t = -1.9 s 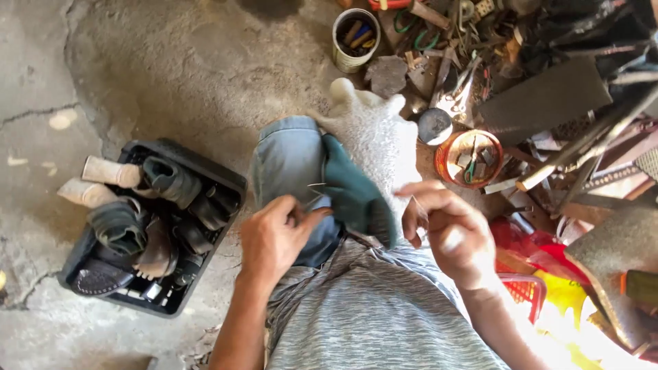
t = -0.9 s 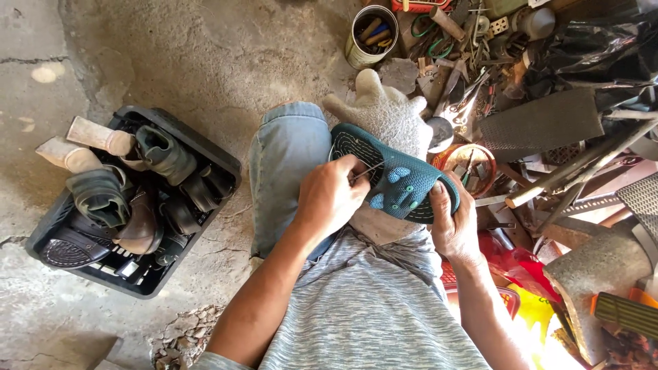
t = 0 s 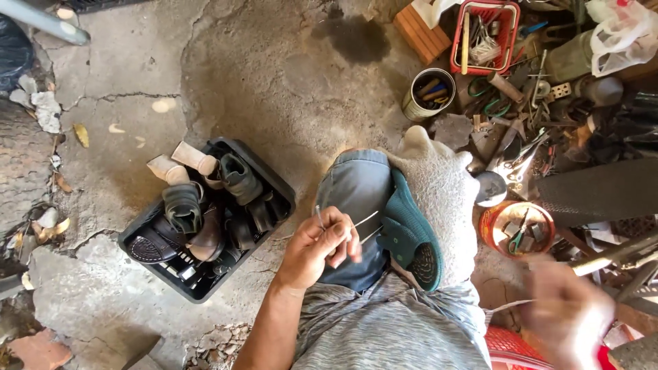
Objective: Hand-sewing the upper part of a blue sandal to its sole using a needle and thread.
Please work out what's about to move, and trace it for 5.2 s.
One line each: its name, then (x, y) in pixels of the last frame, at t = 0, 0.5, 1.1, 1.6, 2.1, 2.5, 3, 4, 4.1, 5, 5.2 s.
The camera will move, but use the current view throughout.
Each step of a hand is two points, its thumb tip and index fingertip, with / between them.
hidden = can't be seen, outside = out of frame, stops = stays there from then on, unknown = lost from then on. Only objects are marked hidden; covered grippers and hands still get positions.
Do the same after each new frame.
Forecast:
teal-blue slide sandal: (412, 231) (407, 234) (431, 230) (456, 229) (445, 228) (444, 225) (445, 223) (449, 222) (450, 223) (432, 236) (432, 234)
metal sewing awl: (320, 219) (373, 231) (409, 240) (346, 214) (434, 238) (436, 233) (439, 232) (439, 230) (438, 230) hidden hidden
white sewing thread: (368, 226) (373, 216) (375, 218) (376, 221) (354, 217) stops
left hand: (342, 230)/(343, 243) (377, 237)/(374, 238) (397, 236)/(390, 238) (357, 223)/(361, 196) (411, 260)/(427, 236) (414, 255)/(429, 232) (421, 256)/(434, 231) (420, 259)/(435, 230) (420, 259)/(433, 230) (392, 246)/(399, 245) (398, 243)/(402, 242)
right hand: (535, 268)/(535, 287) (440, 301)/(450, 234) (440, 286)/(447, 262) (491, 267)/(498, 249) (496, 251)/(492, 255) (492, 249)/(488, 254) (495, 249)/(489, 255) (496, 252)/(487, 255) (492, 256)/(485, 257) (454, 283)/(458, 269) (453, 280)/(456, 266)

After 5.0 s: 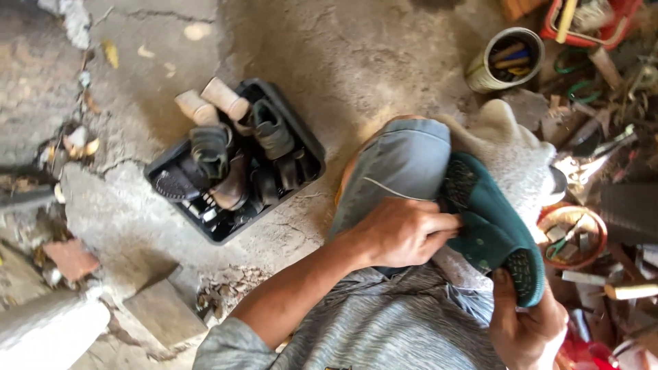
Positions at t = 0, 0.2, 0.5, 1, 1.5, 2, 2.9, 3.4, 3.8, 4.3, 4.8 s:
teal-blue slide sandal: (491, 228) (487, 227) (453, 230) (462, 233) (485, 222) (500, 232) (494, 237) (534, 228) (524, 222) (519, 218) (519, 217)
metal sewing awl: hidden hidden hidden hidden hidden hidden (429, 221) (450, 205) (469, 217) (461, 216) (473, 226)
white sewing thread: (396, 192) (396, 192) (384, 181) (382, 184) (471, 216) (402, 183) (430, 199) (436, 190) stops
left hand: (444, 231)/(452, 231) (450, 228)/(454, 227) (419, 215)/(414, 216) (430, 228)/(420, 223) (425, 239)/(421, 225) (445, 243)/(428, 221) (430, 232)/(441, 202) (432, 219)/(438, 195) (453, 222)/(461, 215) (446, 220)/(453, 215) (451, 221)/(461, 220)
right hand: (502, 281)/(510, 267) (502, 277)/(509, 263) (537, 280)/(542, 280) (493, 264)/(493, 247) (495, 236)/(498, 213) (495, 259)/(492, 219) (526, 285)/(508, 278) (541, 265)/(514, 259) (551, 247)/(526, 247) (549, 241)/(524, 244) (549, 241)/(525, 242)

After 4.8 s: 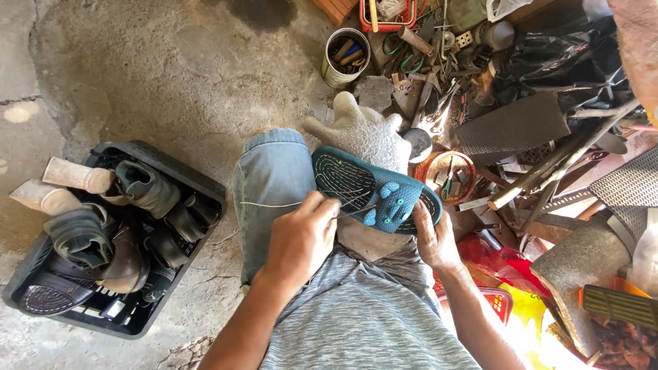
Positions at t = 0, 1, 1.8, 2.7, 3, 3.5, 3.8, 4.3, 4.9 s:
teal-blue slide sandal: (376, 191) (372, 190) (347, 208) (334, 206) (341, 211) (388, 203) (376, 196) stops
metal sewing awl: (352, 213) (348, 184) (233, 209) (304, 225) (313, 227) (302, 217) (362, 206) (374, 208) (322, 224)
white sewing thread: (278, 205) (261, 208) (303, 217) (359, 212) (303, 204) stops
left hand: (333, 216)/(340, 212) (340, 192)/(337, 191) (271, 220)/(271, 228) (307, 236)/(295, 243) (313, 236)/(304, 242) (309, 226)/(310, 210) (334, 242)/(344, 208) (358, 235)/(370, 207) (335, 230)/(344, 205)
right hand: (413, 197)/(402, 204) (408, 204)/(403, 224) (544, 214)/(534, 220) (371, 269)/(357, 200) (365, 282)/(387, 266) (435, 216)/(421, 221) (433, 197)/(421, 187) (433, 195)/(423, 184) (409, 225)/(405, 201)

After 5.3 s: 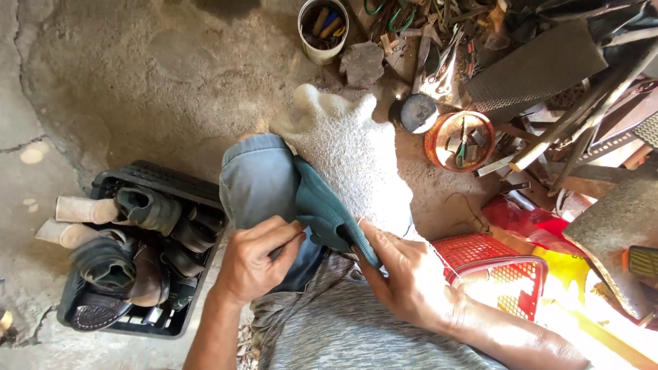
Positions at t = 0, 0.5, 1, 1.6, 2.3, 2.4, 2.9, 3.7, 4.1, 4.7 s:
teal-blue slide sandal: (333, 211) (312, 222) (310, 217) (311, 219) (323, 212) (329, 212) (368, 206) (374, 195) (342, 201) (334, 206)
metal sewing awl: (280, 249) (332, 207) (291, 219) (245, 233) (268, 248) (287, 237) (326, 235) (344, 207) (243, 266) (294, 224)
white sewing thread: (444, 261) (431, 220) (462, 219) (477, 256) (408, 255) (369, 275) (369, 275) (334, 211) (280, 244) (364, 206)
left hand: (298, 236)/(307, 227) (289, 238)/(290, 237) (283, 243)/(284, 241) (270, 241)/(244, 243) (283, 246)/(286, 230) (291, 244)/(292, 215) (327, 238)/(315, 261) (340, 219)/(333, 220) (276, 262)/(281, 269) (299, 230)/(294, 196)
right hand: (366, 263)/(358, 219) (418, 205)/(425, 200) (366, 250)/(363, 248) (361, 225)/(352, 198) (417, 269)/(399, 267) (376, 283)/(359, 234) (407, 219)/(407, 237) (430, 204)/(427, 233) (367, 238)/(383, 239) (387, 194)/(378, 179)

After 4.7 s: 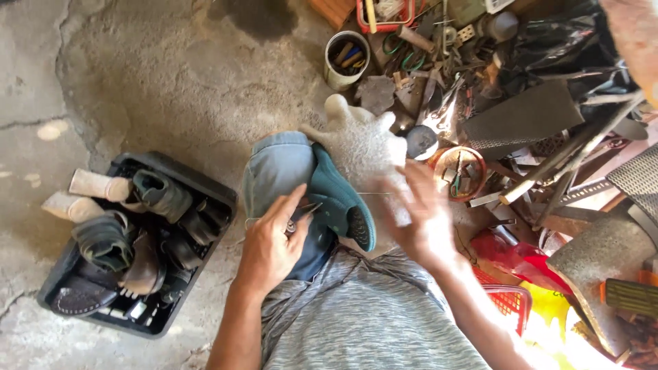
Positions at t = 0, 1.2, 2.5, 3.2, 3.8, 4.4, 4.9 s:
teal-blue slide sandal: (340, 200) (384, 199) (378, 197) (364, 197) (351, 201) (327, 203) (338, 195)
metal sewing awl: (302, 214) (327, 201) (375, 206) hidden hidden hidden (361, 204)
white sewing thread: (373, 193) (314, 181) (314, 181) (314, 181) (314, 181) (392, 193) (384, 202)
left hand: (306, 220)/(305, 187) (325, 224)/(325, 199) (367, 235)/(373, 199) (326, 221)/(332, 206) (323, 222)/(326, 215) (299, 213)/(299, 214) (310, 201)/(310, 208)
right hand: (388, 194)/(383, 177) (427, 204)/(414, 205) (429, 195)/(425, 194) (393, 223)/(390, 206) (378, 231)/(379, 199) (390, 216)/(396, 197) (384, 217)/(379, 210)

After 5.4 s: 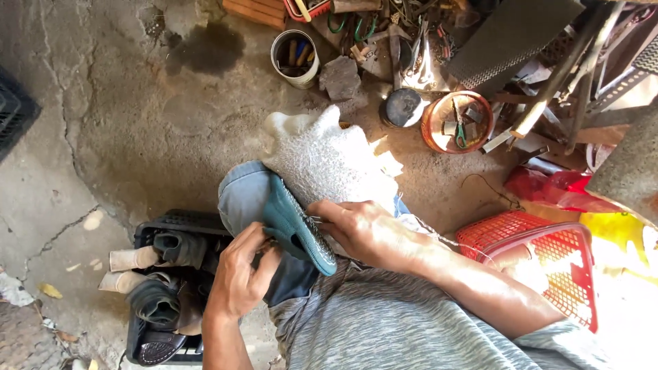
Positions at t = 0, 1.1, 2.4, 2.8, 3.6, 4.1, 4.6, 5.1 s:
teal-blue slide sandal: (297, 225) (300, 223) (344, 194) (343, 198) (299, 226) (298, 229) (293, 235) (292, 233)
metal sewing awl: (269, 245) (256, 270) (335, 217) (331, 210) (233, 241) (237, 285) (293, 262) (291, 254)
white sewing thread: (437, 236) (362, 252) (319, 207) (325, 209) (363, 211) (217, 268) stops
left hand: (276, 250)/(276, 249) (274, 260)/(272, 241) (318, 224)/(322, 218) (323, 215)/(321, 214) (261, 252)/(265, 264) (247, 291)/(232, 266) (285, 303)/(279, 274) (292, 286)/(281, 255)
right hand: (328, 229)/(315, 215) (380, 274)/(368, 262) (390, 189)/(403, 213) (387, 194)/(400, 219) (472, 142)/(472, 167) (350, 256)/(304, 215) (310, 265)/(308, 204) (309, 266)/(310, 211)

